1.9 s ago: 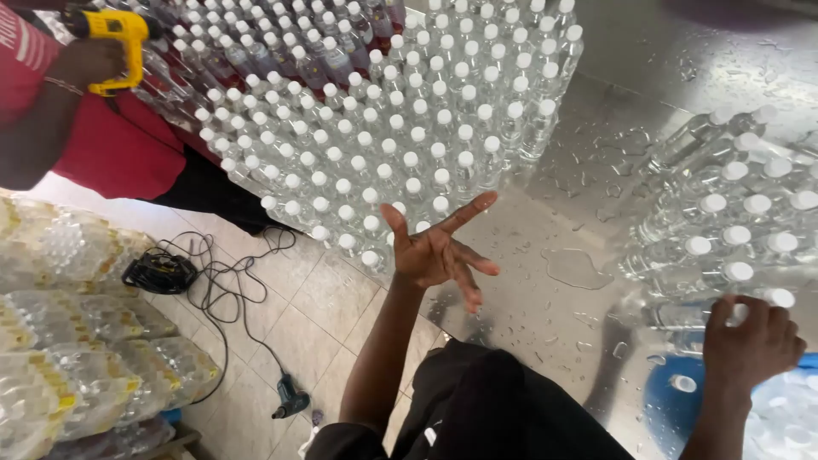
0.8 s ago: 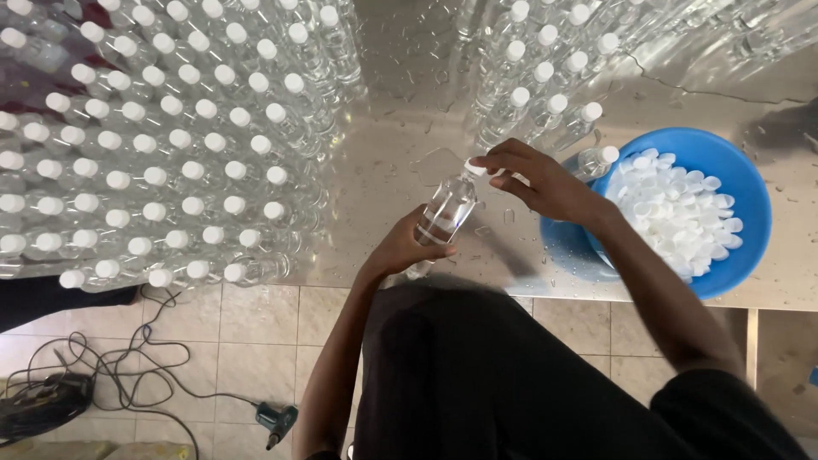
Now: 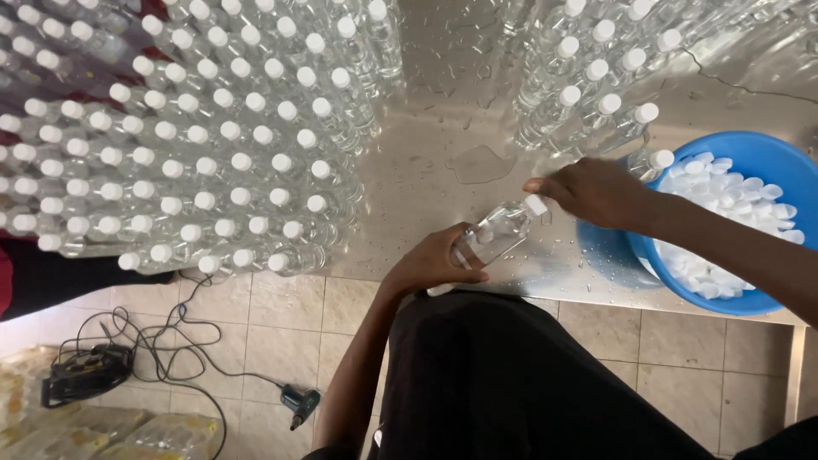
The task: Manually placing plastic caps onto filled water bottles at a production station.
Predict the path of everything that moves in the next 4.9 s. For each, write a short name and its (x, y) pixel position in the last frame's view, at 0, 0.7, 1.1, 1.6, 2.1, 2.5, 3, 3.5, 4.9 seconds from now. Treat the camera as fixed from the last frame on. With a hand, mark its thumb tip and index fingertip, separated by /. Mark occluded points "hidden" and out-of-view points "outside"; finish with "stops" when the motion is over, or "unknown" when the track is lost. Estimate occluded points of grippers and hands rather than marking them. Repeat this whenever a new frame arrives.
clear water bottle with white cap: (492, 238) (447, 280) (463, 218) (385, 103) (378, 77) stops
clear water bottle with white cap: (580, 128) (580, 128) (580, 128) (580, 128) (563, 113) (493, 181) (464, 224) (451, 269) (352, 153)
left hand: (485, 278)/(480, 231) (418, 309)/(450, 307) (449, 233)/(452, 200) (443, 173)/(405, 154) (464, 201)/(442, 181) (508, 220)/(473, 158) (471, 259)/(470, 213) (452, 299)/(457, 292) (417, 200)/(418, 188)
right hand: (529, 177)/(573, 213) (506, 285)/(501, 247) (487, 188)/(512, 205) (370, 72)/(381, 65) (554, 114)/(579, 102) (505, 170)/(511, 154) (488, 167)/(532, 208) (512, 255)/(505, 233) outside

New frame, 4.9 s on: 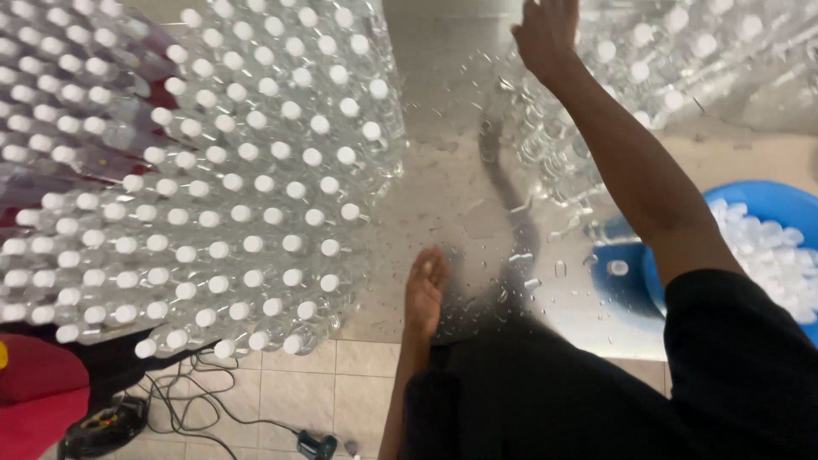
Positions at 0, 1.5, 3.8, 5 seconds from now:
clear water bottle with white cap: (527, 70) (460, 283) hidden hidden
left hand: (428, 265)/(428, 249) (475, 311)/(470, 284) (460, 272)/(446, 248) (499, 337)/(484, 270)
right hand: (513, 22)/(530, 28) (484, 230)/(464, 221) unknown

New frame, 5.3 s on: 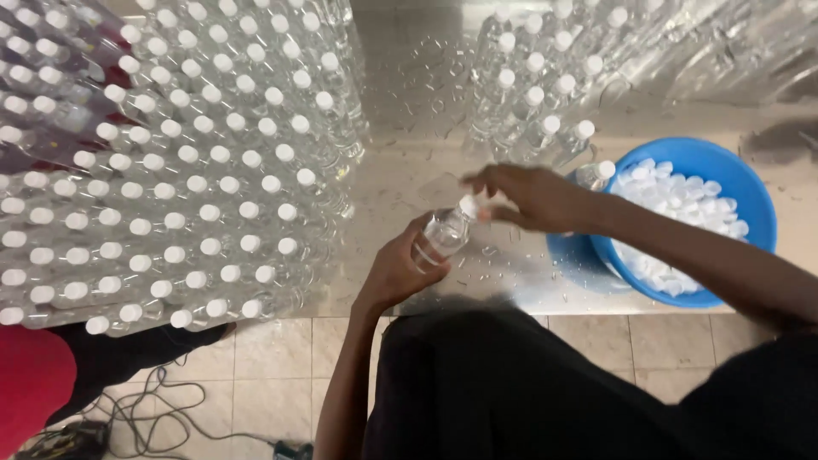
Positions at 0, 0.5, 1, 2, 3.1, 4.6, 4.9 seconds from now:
clear water bottle with white cap: (444, 235) (441, 268) (423, 255) (343, 30) hidden hidden hidden
clear water bottle with white cap: hidden hidden hidden hidden (466, 154) (450, 227) (454, 239)
left hand: (456, 270)/(437, 211) (451, 307)/(454, 250) (421, 267)/(425, 227) (403, 254)/(376, 237) (397, 274)/(372, 247) (457, 272)/(436, 215) (458, 288)/(437, 225)
right hand: (480, 211)/(466, 185) (473, 244)/(468, 227) (451, 234)/(454, 234) (326, 1)/outside (463, 130)/(463, 110) (479, 184)/(470, 177) (473, 191)/(473, 197)

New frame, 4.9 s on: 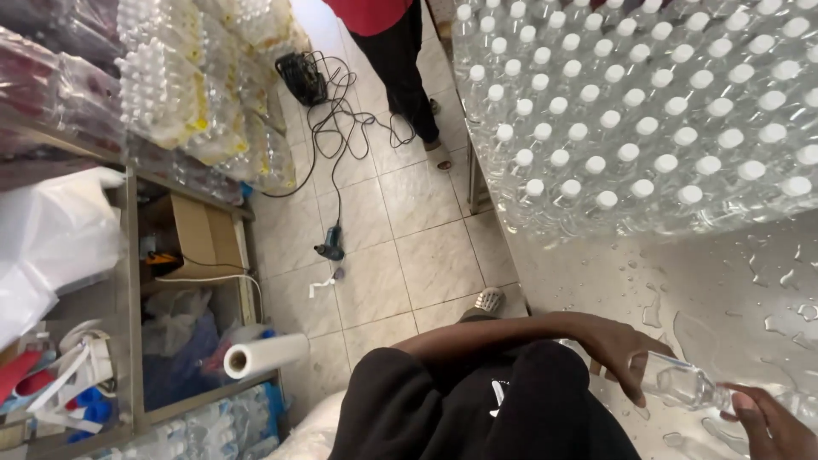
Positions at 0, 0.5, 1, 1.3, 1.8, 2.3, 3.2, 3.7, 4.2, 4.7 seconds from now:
clear water bottle with white cap: (671, 381) (678, 385) (670, 399) (619, 380) (708, 295) (701, 215) stops
clear water bottle with white cap: hidden hidden hidden hidden hidden hidden (678, 327) (654, 367) (657, 365) (611, 348)
left hand: (642, 405)/(679, 357) (631, 397)/(680, 385) (642, 399)/(666, 420) (634, 384)/(636, 383) (659, 325)/(689, 269) (611, 328)/(613, 288) (637, 357)/(663, 323) (613, 374)/(657, 346) (609, 376)/(654, 354) (600, 376)/(622, 346)
right hand: (740, 392)/(718, 390) (754, 427)/(759, 392) (756, 410)/(745, 444) (656, 398)/(641, 414) (721, 284)/(745, 281) (783, 244)/(789, 236) (706, 352)/(709, 327) (698, 415)/(696, 449) (722, 419)/(743, 393) (676, 356)/(669, 384)

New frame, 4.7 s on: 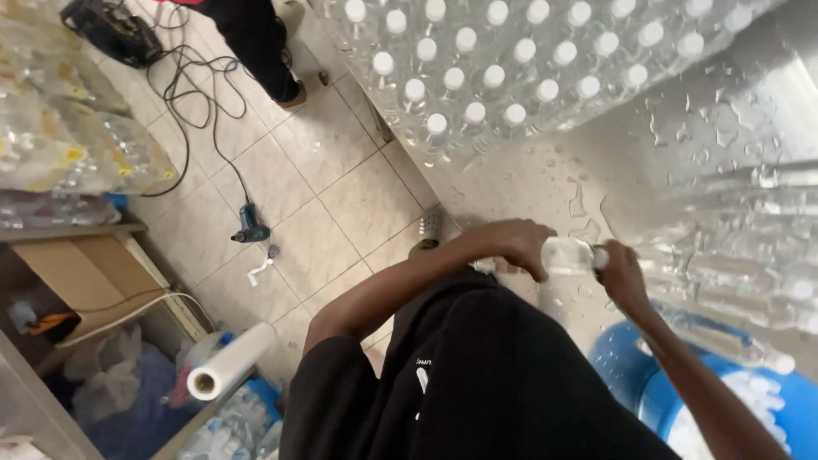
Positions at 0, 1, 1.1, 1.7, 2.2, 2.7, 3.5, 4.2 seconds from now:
clear water bottle with white cap: (552, 258) (452, 176) stops
clear water bottle with white cap: hidden hidden hidden (724, 249) (620, 226) (580, 224) (593, 252) (546, 242)
left hand: (548, 283)/(559, 244) (449, 197)/(430, 179) (448, 191)/(428, 185) (542, 238)/(536, 230) (587, 256)/(578, 218) (574, 249)/(557, 230) (562, 283)/(573, 264) (529, 236)/(544, 224)
right hand: (607, 244)/(606, 270) (481, 164)/(490, 141) (581, 153)/(600, 143) (750, 237)/(771, 244) (681, 210)/(687, 199) (641, 217)/(638, 197) (647, 272)/(653, 240) (578, 232)/(591, 261)

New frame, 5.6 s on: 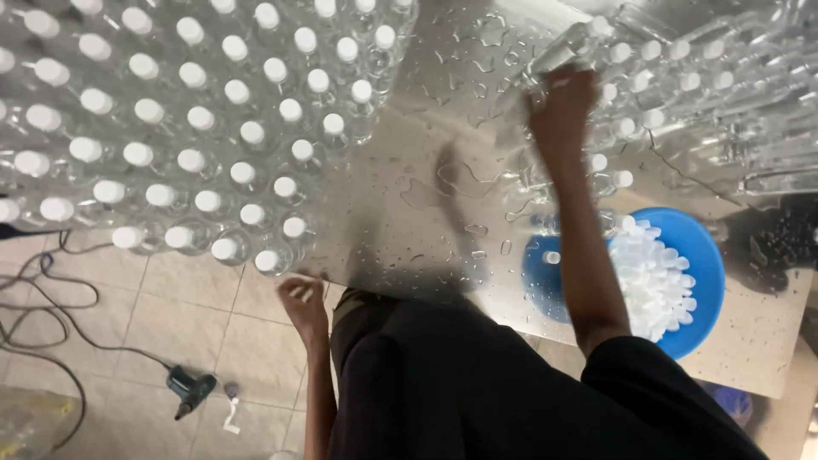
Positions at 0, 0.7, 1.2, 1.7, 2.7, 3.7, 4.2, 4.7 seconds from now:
clear water bottle with white cap: (530, 112) (474, 190) (448, 229) (467, 255) (356, 240) (325, 212) stops
clear water bottle with white cap: hidden hidden hidden hidden hidden (476, 134) (414, 235) (432, 251)
left hand: (319, 280)/(304, 282) (446, 261)/(415, 198) (438, 286)/(426, 227) (445, 309)/(459, 284) (383, 248)/(354, 231) (434, 230)/(411, 196) (438, 241)/(425, 229) (459, 283)/(443, 253)
right hand: (527, 92)/(540, 73) (496, 171)/(505, 154) (484, 179)/(492, 196) (528, 218)/(520, 200) (344, 228)/(348, 206) (487, 117)/(497, 106) (478, 175)/(477, 167) (471, 207)/(467, 198)

